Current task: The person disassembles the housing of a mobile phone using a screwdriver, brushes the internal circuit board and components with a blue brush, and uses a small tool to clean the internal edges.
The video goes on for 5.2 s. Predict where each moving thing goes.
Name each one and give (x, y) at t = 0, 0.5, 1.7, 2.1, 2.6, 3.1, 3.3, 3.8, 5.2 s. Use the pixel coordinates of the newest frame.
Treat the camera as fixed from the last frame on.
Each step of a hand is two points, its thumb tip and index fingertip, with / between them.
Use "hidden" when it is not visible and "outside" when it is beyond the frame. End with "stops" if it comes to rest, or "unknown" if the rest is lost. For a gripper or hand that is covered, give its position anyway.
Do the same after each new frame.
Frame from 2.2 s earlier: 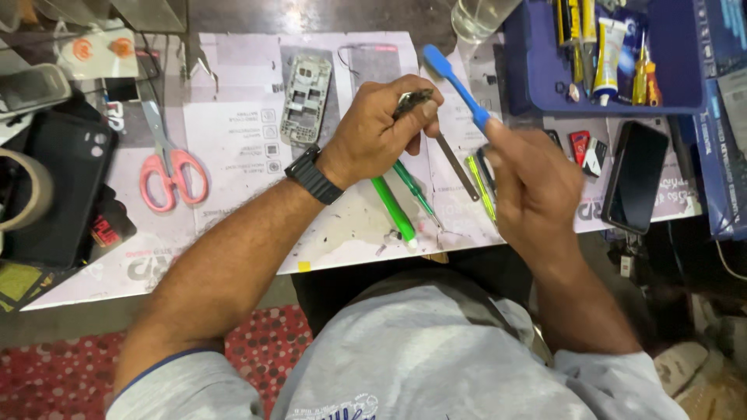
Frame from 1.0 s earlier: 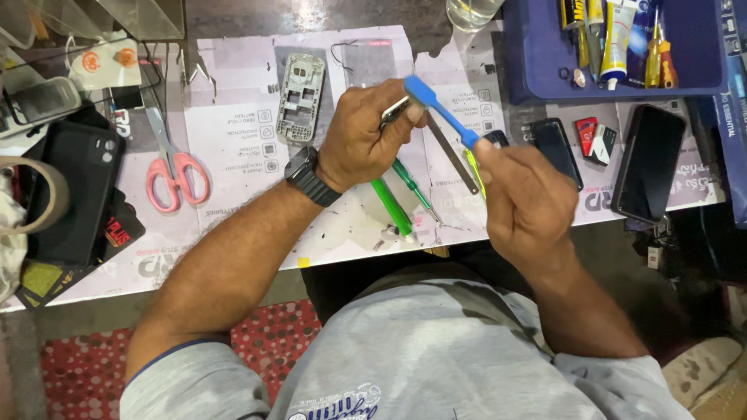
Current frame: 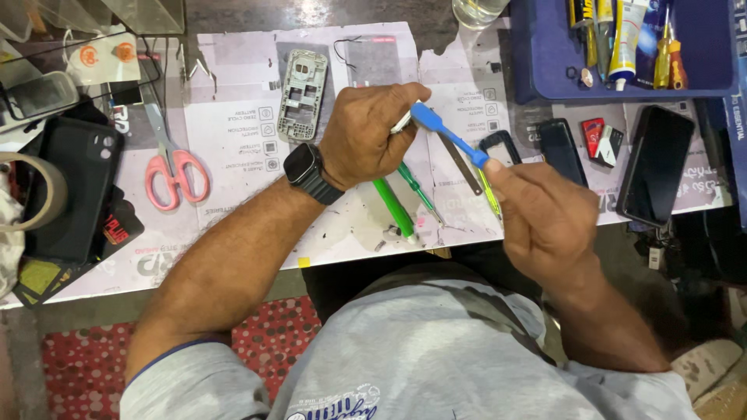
blue toothbrush: (460, 144) (466, 128) (462, 131) (457, 98) (440, 112) (426, 123) (427, 119) (431, 121) (450, 111)
right hand: (505, 176)/(497, 157) (501, 173)/(492, 155) (492, 168)/(489, 146) (479, 130)/(467, 95) (464, 138)/(451, 109) (458, 142)/(442, 116) (462, 139)/(447, 111) (466, 140)/(450, 110) (475, 135)/(463, 108)

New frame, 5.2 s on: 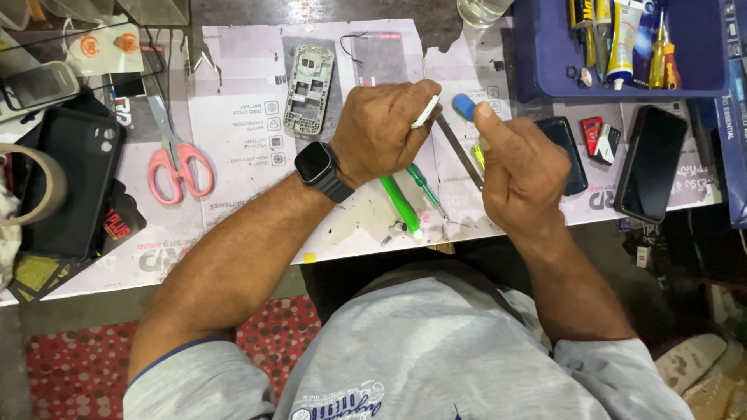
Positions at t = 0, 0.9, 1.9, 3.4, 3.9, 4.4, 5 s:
blue toothbrush: (466, 107) (459, 107) (458, 104) (482, 96) (458, 108) (452, 109) (449, 108)
right hand: (488, 131)/(480, 104) (482, 133)/(469, 107) (479, 129)/(468, 102) (494, 121)/(498, 97) (473, 131)/(474, 105) (477, 135)/(465, 106) (480, 138)/(464, 106)

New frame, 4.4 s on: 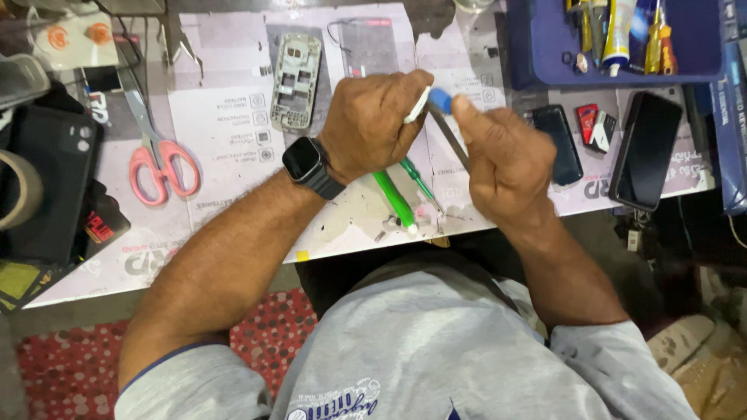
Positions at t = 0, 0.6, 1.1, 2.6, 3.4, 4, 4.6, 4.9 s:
right hand: (469, 127)/(456, 97) (472, 130)/(455, 97) (466, 133)/(452, 102) (468, 130)/(456, 100) (471, 126)/(457, 95) (469, 129)/(458, 97) (472, 126)/(473, 96) (446, 127)/(454, 99)

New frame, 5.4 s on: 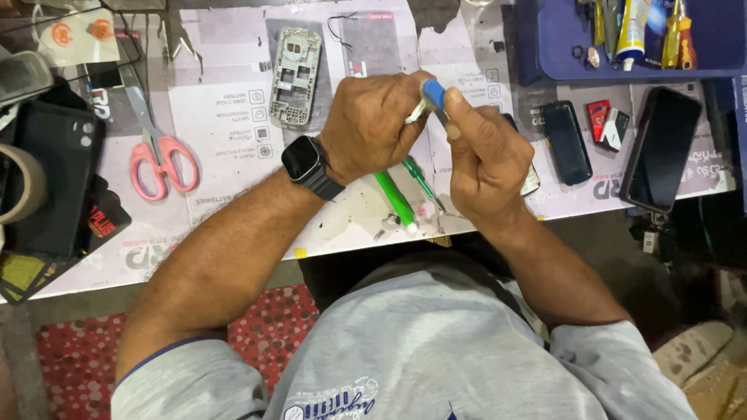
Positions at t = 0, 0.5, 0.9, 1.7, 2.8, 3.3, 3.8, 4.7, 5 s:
blue toothbrush: (435, 93) (435, 93) (441, 90) (434, 103) (441, 92) (435, 97) (435, 94) (447, 102) (439, 113)
right hand: (448, 123)/(450, 96) (449, 123)/(452, 94) (452, 121)/(454, 92) (456, 124)/(454, 96) (461, 122)/(455, 93) (456, 120)/(455, 95) (456, 119)/(455, 92) (475, 124)/(462, 97) (472, 130)/(462, 106)

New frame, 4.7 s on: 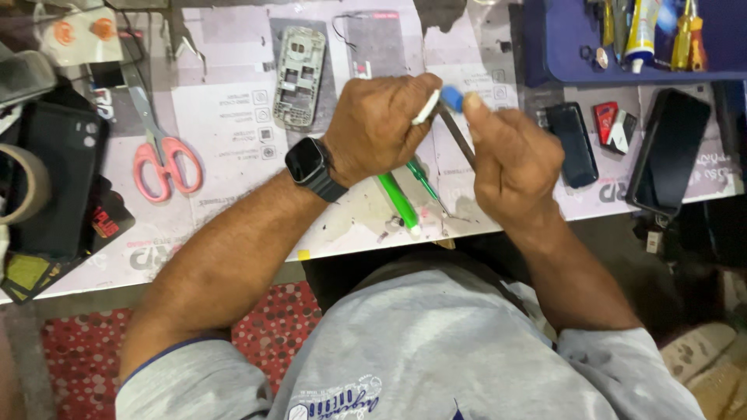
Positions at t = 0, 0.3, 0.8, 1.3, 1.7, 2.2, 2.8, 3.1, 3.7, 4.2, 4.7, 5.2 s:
blue toothbrush: (453, 99) (443, 111) (446, 105) (450, 99) (444, 102) (446, 102) (443, 106) (443, 111) (446, 98) (453, 99) (450, 100) (441, 104)
right hand: (480, 122)/(468, 95) (478, 128)/(468, 104) (465, 127)/(463, 100) (474, 125)/(466, 99) (470, 127)/(463, 100) (471, 128)/(463, 102) (475, 131)/(461, 103) (476, 131)/(460, 101) (475, 128)/(459, 99) (480, 127)/(466, 96) (480, 123)/(465, 92) (472, 127)/(458, 98)

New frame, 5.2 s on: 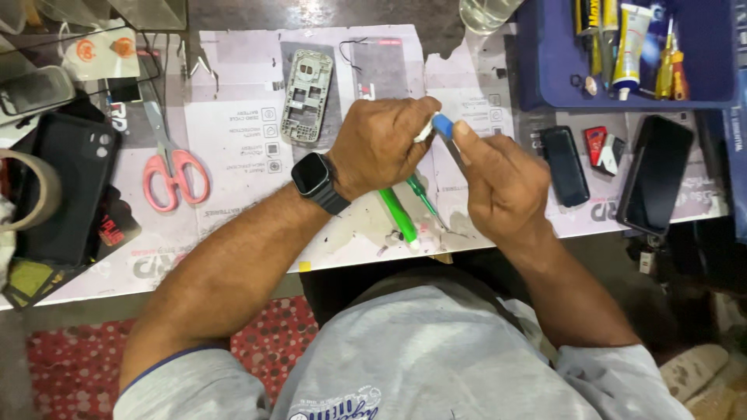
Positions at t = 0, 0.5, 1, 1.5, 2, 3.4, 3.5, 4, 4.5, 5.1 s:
blue toothbrush: (444, 126) (450, 118) (459, 113) (442, 107) (428, 126) (444, 130) stops
phone circuit board: (426, 128) (428, 124) (430, 128) (425, 125) (416, 137) (373, 93) (373, 96) (375, 95) (375, 95) (385, 100)
left hand: (431, 132)/(435, 105) (431, 133)/(436, 104) (435, 133)/(438, 106) (433, 132)/(436, 103) (427, 132)/(431, 105) (318, 31)/(417, 49) (316, 34)/(419, 52) (324, 33)/(415, 49) (343, 36)/(413, 48) (345, 46)/(428, 61)
right hand: (472, 148)/(460, 121) (470, 143)/(463, 116) (474, 138)/(473, 111) (458, 139)/(456, 113) (454, 144)/(451, 118) (468, 91)/(466, 78) (464, 103)/(468, 92) (403, 152)/(424, 121) (402, 143)/(427, 109) (392, 140)/(393, 127)

